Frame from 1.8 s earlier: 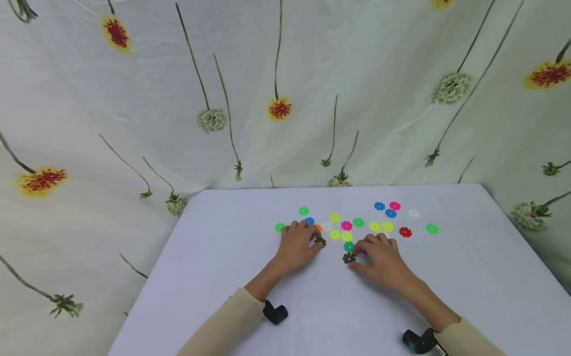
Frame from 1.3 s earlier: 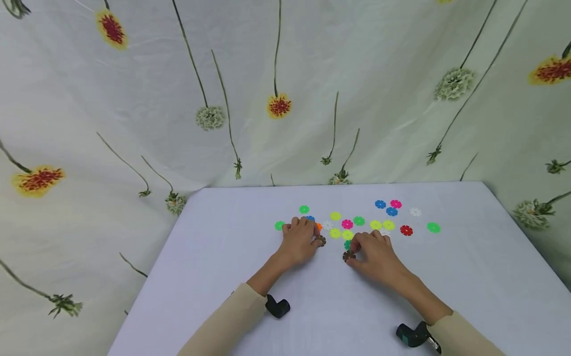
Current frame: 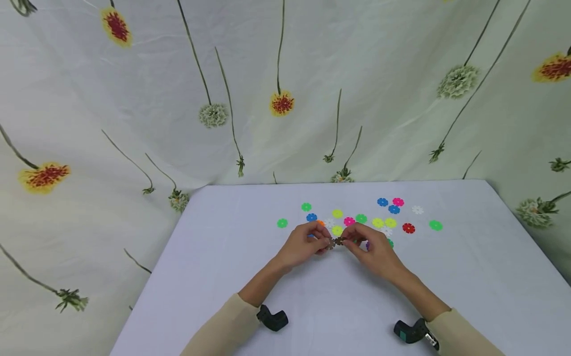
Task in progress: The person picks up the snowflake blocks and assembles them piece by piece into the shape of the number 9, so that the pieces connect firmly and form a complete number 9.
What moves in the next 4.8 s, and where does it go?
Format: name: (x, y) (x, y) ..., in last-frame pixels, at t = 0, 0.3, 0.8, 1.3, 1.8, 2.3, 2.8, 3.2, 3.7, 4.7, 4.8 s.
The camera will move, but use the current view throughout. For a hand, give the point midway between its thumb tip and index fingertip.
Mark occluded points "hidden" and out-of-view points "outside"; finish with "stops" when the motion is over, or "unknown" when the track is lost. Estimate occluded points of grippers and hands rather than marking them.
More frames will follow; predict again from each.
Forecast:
brown snowflake block: (333, 243) (332, 242) (334, 246) (334, 249) (333, 252) (331, 257) (329, 253) (333, 256) (335, 259) (332, 264) (332, 264)
brown snowflake block: (339, 240) (339, 240) (339, 242) (339, 245) (337, 244) (336, 246) (336, 245) (337, 246) (336, 247) (335, 253) (335, 253)
right hand: (331, 240) (331, 240) (331, 242) (330, 246) (336, 242) (346, 241) (342, 243) (341, 241) (340, 235) (335, 244) (335, 245)

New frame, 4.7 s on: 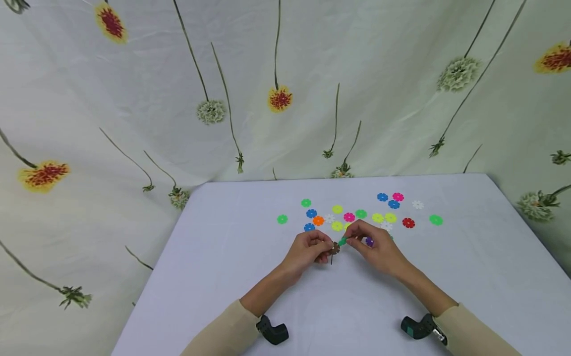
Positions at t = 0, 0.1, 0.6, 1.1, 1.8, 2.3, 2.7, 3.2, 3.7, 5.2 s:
brown snowflake block: (332, 259) (332, 259) (331, 261) (331, 264) (326, 267) (324, 268) (325, 268) (325, 269) (326, 268) (334, 285)
brown snowflake block: (335, 248) (334, 248) (334, 251) (334, 255) (329, 257) (327, 257) (329, 258) (329, 258) (330, 258) (329, 272)
dark green snowflake block: (343, 241) (342, 242) (339, 245) (338, 249) (335, 248) (333, 248) (334, 249) (334, 249) (335, 250) (332, 261)
purple snowflake block: (369, 241) (369, 241) (369, 241) (369, 241) (369, 241) (371, 240) (369, 239) (357, 239) (345, 243) (335, 253)
right hand: (335, 240) (334, 240) (331, 243) (331, 247) (341, 241) (360, 240) (357, 240) (347, 238) (335, 240) (329, 245)

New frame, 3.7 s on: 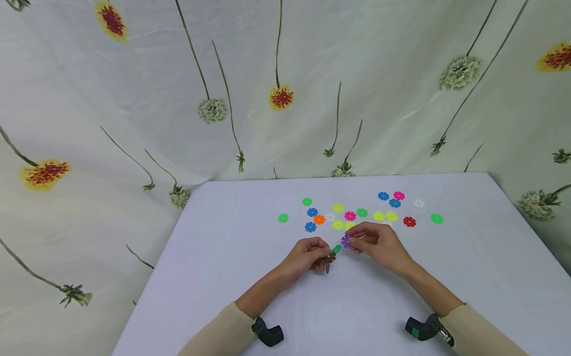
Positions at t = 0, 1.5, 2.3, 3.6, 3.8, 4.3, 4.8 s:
brown snowflake block: (327, 267) (335, 284) (334, 284) (330, 278) (330, 278) (335, 281) (338, 282)
brown snowflake block: (331, 257) (330, 271) (329, 272) (324, 266) (322, 267) (327, 270) (327, 273)
dark green snowflake block: (336, 249) (333, 260) (330, 261) (326, 256) (324, 257) (328, 259) (325, 263)
purple snowflake block: (346, 241) (337, 252) (334, 251) (329, 246) (328, 247) (331, 250) (325, 254)
yellow snowflake block: (350, 225) (350, 225) (350, 225) (340, 237) (336, 242) (336, 245) (329, 243)
right hand: (336, 238) (330, 243) (342, 226) (330, 236) (326, 240) (326, 244) (319, 240)

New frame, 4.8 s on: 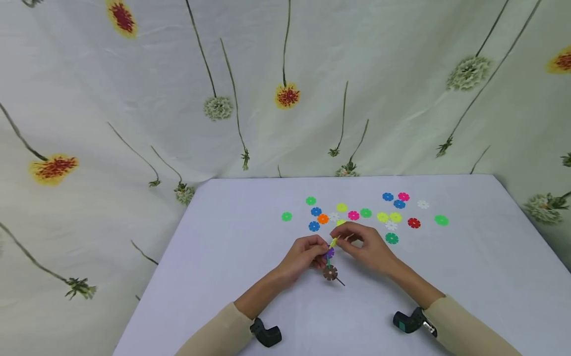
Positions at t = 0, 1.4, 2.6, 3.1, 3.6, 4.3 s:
brown snowflake block: (341, 282) (322, 281) (324, 284) (326, 285) (350, 281) (354, 286)
brown snowflake block: (330, 272) (312, 272) (315, 274) (317, 275) (338, 276) (341, 284)
dark green snowflake block: (328, 262) (311, 262) (315, 264) (317, 266) (334, 266) (333, 276)
purple snowflake block: (329, 253) (311, 253) (316, 255) (319, 257) (329, 256) (327, 268)
yellow snowflake block: (333, 242) (315, 243) (321, 246) (324, 249) (332, 247) (329, 257)
blue snowflake block: hidden (313, 228) (327, 240) (330, 244) (335, 238) (331, 247)
left hand: (317, 250) (300, 250) (304, 252) (307, 252) (317, 251) (316, 244)
right hand: (323, 239) (302, 224) (316, 235) (319, 238) (326, 232) (323, 236)

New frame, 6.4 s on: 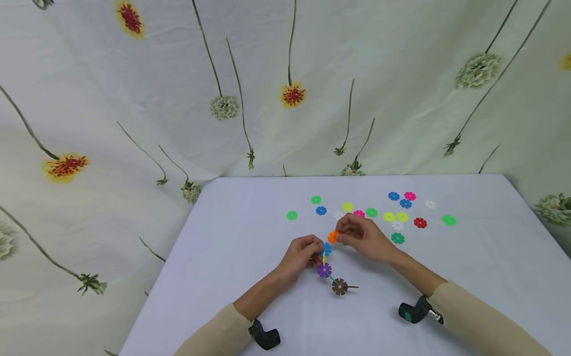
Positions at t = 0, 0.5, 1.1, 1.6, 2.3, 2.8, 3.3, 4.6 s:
brown snowflake block: (352, 287) (346, 295) (342, 294) (334, 288) (314, 293) (317, 292) (323, 291) (337, 295)
brown snowflake block: (339, 287) (332, 290) (329, 291) (321, 286) (301, 290) (304, 289) (309, 288) (325, 292)
dark green snowflake block: (332, 279) (326, 280) (322, 282) (314, 278) (295, 281) (298, 281) (304, 279) (319, 282)
purple snowflake block: (324, 270) (320, 270) (316, 273) (307, 268) (289, 272) (292, 272) (297, 269) (313, 272)
yellow snowflake block: (324, 259) (322, 259) (317, 262) (306, 257) (289, 262) (292, 261) (298, 259) (314, 262)
blue snowflake block: (327, 249) (327, 251) (321, 254) (310, 249) (292, 254) (295, 253) (301, 251) (318, 254)
orange snowflake block: (333, 237) (333, 243) (326, 247) (313, 240) (296, 244) (299, 243) (306, 241) (323, 246)
light green snowflake block: (292, 216) (292, 216) (292, 216) (292, 216) (292, 214) (292, 214) (312, 229) (330, 241)
left hand: (313, 247) (313, 248) (308, 250) (297, 247) (280, 249) (282, 249) (289, 247) (307, 249)
right hand: (325, 235) (323, 240) (317, 244) (303, 240) (281, 215) (279, 212) (301, 225) (321, 237)

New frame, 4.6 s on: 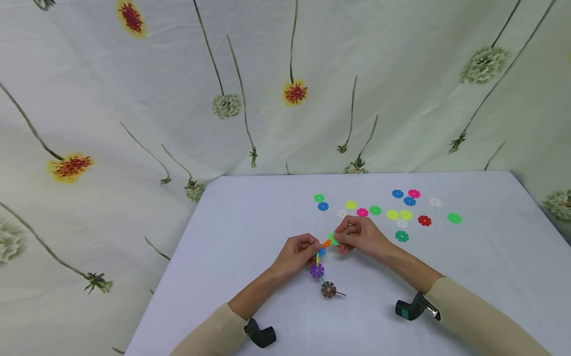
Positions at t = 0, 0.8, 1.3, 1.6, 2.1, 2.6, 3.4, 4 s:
brown snowflake block: (341, 294) (366, 283) (371, 284) (363, 282) (360, 285) (360, 289) (368, 288) (368, 293)
brown snowflake block: (328, 290) (355, 285) (360, 289) (352, 288) (349, 291) (349, 294) (357, 294) (355, 298)
dark green snowflake block: (322, 280) (346, 280) (350, 286) (342, 284) (338, 289) (338, 291) (346, 289) (344, 294)
purple snowflake block: (317, 270) (337, 274) (339, 281) (331, 281) (328, 284) (327, 287) (334, 285) (333, 289)
yellow snowflake block: (318, 260) (333, 264) (333, 271) (325, 271) (322, 276) (321, 278) (328, 277) (327, 279)
blue snowflake block: (321, 252) (329, 254) (328, 262) (319, 262) (315, 267) (316, 269) (323, 268) (322, 269)
orange snowflake block: (327, 244) (331, 244) (327, 251) (319, 252) (315, 256) (315, 258) (323, 256) (323, 258)
light green snowflake block: (334, 239) (334, 234) (330, 242) (322, 243) (318, 246) (319, 248) (327, 248) (328, 251)
blue snowflake block: (323, 206) (323, 206) (323, 206) (323, 206) (323, 206) (320, 205) (332, 239) (334, 243)
left hand: (310, 247) (314, 244) (317, 238) (309, 239) (305, 245) (306, 246) (314, 244) (316, 246)
right hand: (324, 236) (324, 228) (322, 234) (319, 223) (311, 205) (310, 203) (324, 236) (327, 242)

